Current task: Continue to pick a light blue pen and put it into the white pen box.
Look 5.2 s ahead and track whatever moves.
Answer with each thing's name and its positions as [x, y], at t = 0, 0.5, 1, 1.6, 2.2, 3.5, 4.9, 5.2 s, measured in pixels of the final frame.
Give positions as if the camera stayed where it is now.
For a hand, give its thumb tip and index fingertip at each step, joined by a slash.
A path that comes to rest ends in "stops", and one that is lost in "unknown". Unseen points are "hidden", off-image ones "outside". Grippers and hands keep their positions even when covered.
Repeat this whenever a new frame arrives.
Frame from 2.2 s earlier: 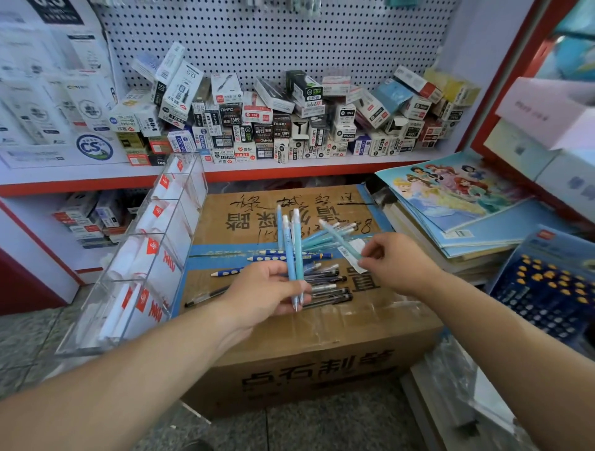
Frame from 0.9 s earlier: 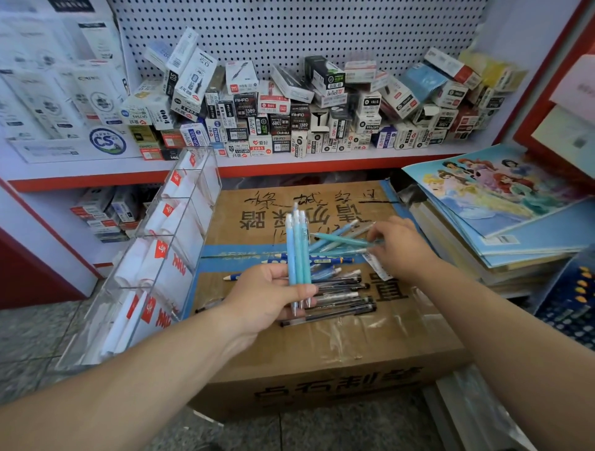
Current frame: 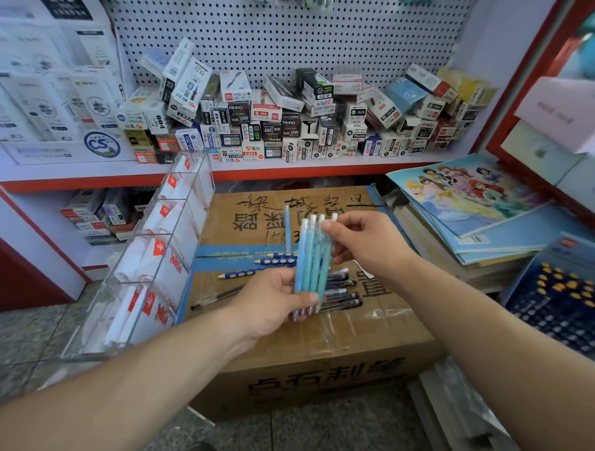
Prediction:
bunch of light blue pens: [311, 263] [294, 254] [286, 252] [332, 247] outside outside outside outside
light blue pen: hidden [329, 243] [332, 245] [394, 240] outside outside outside outside
left hand: [317, 299]/[322, 281] [301, 293]/[303, 276] [295, 288]/[295, 271] [339, 288]/[342, 268] outside outside outside outside
right hand: [323, 221]/[324, 237] [340, 219]/[339, 230] [343, 257]/[341, 251] [406, 213]/[410, 217] outside outside outside outside

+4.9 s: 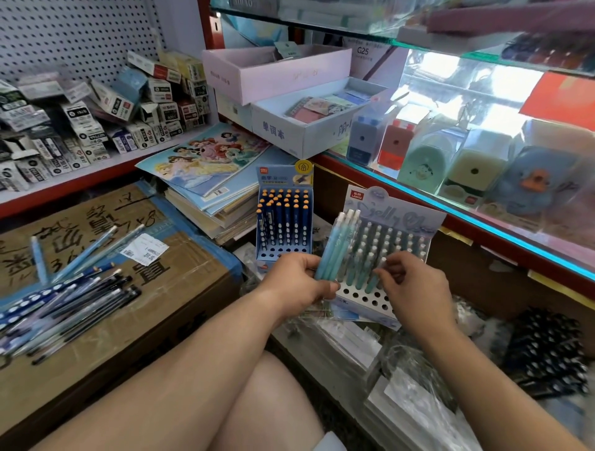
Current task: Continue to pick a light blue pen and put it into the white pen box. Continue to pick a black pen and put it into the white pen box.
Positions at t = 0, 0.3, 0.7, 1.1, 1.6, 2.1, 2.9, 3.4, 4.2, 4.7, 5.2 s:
bunch of light blue pens: [337, 247] [343, 251] [346, 261] [342, 259] [352, 262] [363, 261] hidden hidden hidden hidden hidden
light blue pen: hidden hidden [384, 262] [396, 272] [387, 279] [388, 278] stops
light blue pen: hidden hidden hidden hidden hidden [378, 265] [403, 280] [399, 283] [404, 278] stops
light blue pen: hidden hidden hidden hidden hidden hidden [365, 254] [370, 261] [426, 275] [413, 283] [411, 281]
left hand: [337, 290]/[335, 270] [341, 295]/[344, 276] [342, 302]/[347, 286] [338, 300]/[341, 283] [344, 307]/[346, 283] [355, 307]/[360, 285] [348, 282]/[337, 275] [352, 289]/[345, 281] [326, 274]/[318, 250] [336, 291]/[330, 268] [334, 290]/[331, 273]
right hand: [379, 268]/[384, 260] [381, 254]/[390, 252] [401, 234]/[394, 238] [400, 256]/[400, 253] [381, 271]/[393, 266] [388, 250]/[385, 248] [408, 267]/[408, 263] [396, 277]/[405, 268] [435, 259]/[436, 259] [407, 277]/[411, 269] [399, 284]/[414, 280]

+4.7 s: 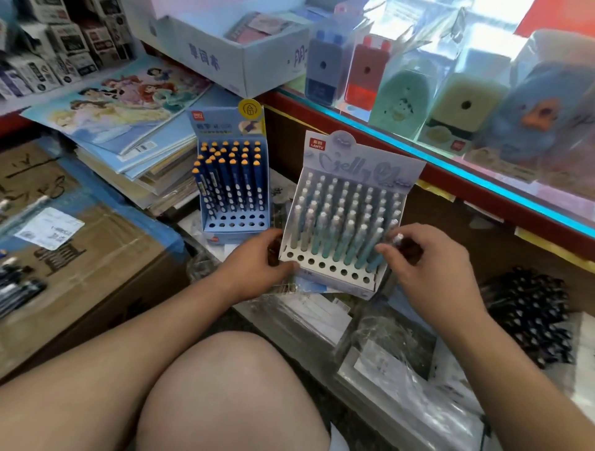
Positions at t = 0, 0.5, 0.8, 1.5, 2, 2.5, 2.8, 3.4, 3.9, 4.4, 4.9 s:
left hand: [299, 263]/[292, 236] [298, 262]/[294, 241] [279, 260]/[268, 221] outside outside outside outside outside outside outside outside
right hand: [380, 244]/[385, 234] [371, 252]/[388, 246] [371, 269]/[382, 260] outside outside [2, 310]/[4, 302] outside [16, 298]/[19, 281] outside/[2, 306] outside [11, 278]/outside

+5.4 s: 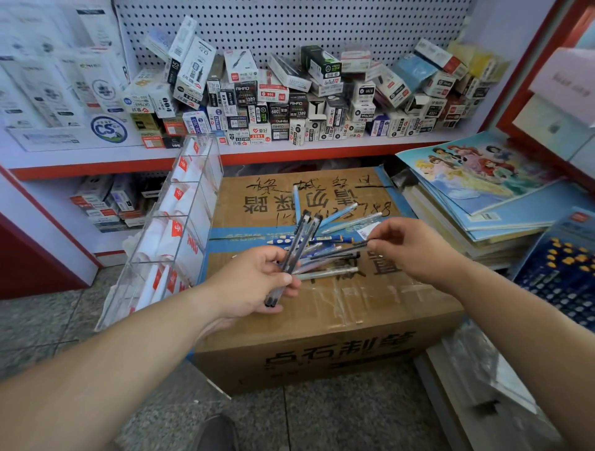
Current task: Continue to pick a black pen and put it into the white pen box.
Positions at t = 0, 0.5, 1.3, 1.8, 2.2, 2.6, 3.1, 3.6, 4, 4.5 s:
bunch of black pens: [293, 259] [309, 261] [288, 262] [282, 262] [272, 249] [304, 285] [256, 304] [240, 297] stops
black pen: [335, 253] [321, 273] hidden hidden hidden hidden hidden hidden hidden hidden
black pen: hidden hidden [325, 257] [326, 258] [346, 245] [314, 283] hidden hidden hidden hidden
black pen: hidden hidden hidden hidden hidden [241, 275] [241, 275] [252, 271] stops
left hand: [289, 278]/[299, 267] [306, 280]/[317, 275] [295, 280]/[299, 273] [290, 277]/[294, 269] [280, 266]/[284, 255] [307, 309]/[314, 302] [266, 332]/[267, 319] [247, 316]/[252, 306] stops
right hand: [369, 244]/[370, 244] [349, 233]/[346, 232] [347, 257]/[345, 251] [349, 260]/[345, 257] [372, 213]/[365, 222] [316, 253]/[320, 259] [277, 255]/[283, 257] [275, 258]/[271, 254] [273, 260]/[272, 255] [272, 262]/[270, 254]

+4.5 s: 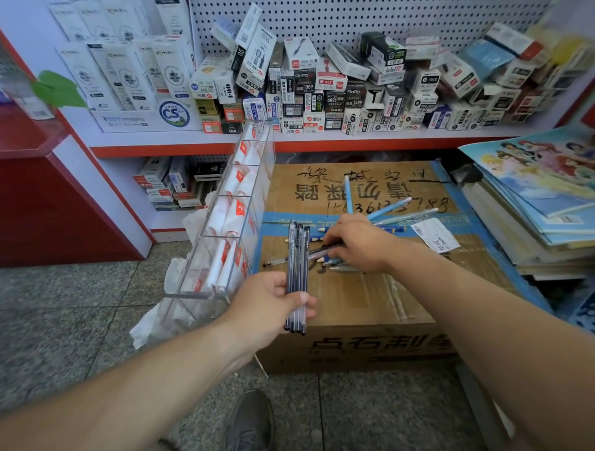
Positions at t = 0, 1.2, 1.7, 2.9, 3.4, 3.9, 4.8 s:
bunch of black pens: [297, 277] [482, 262] hidden hidden hidden hidden hidden
black pen: [307, 253] [560, 228] hidden hidden hidden hidden hidden
left hand: [303, 296]/[309, 288] [488, 292]/[497, 277] unknown
right hand: [325, 249]/[321, 241] outside unknown

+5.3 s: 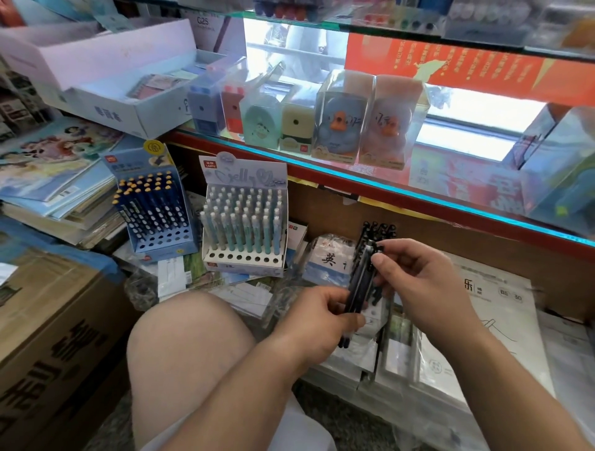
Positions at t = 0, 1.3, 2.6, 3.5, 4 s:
bunch of black pens: [356, 293] [345, 282] hidden hidden hidden
black pen: hidden hidden [332, 263] [383, 282] [387, 290]
left hand: [364, 316]/[370, 308] [353, 303]/[359, 294] [340, 291]/[336, 277] [368, 305]/[375, 287] [352, 304]/[345, 293]
right hand: [374, 259]/[371, 249] [372, 263]/[372, 258] [372, 280]/[378, 273] [383, 265]/[381, 271] [391, 281]/[386, 287]

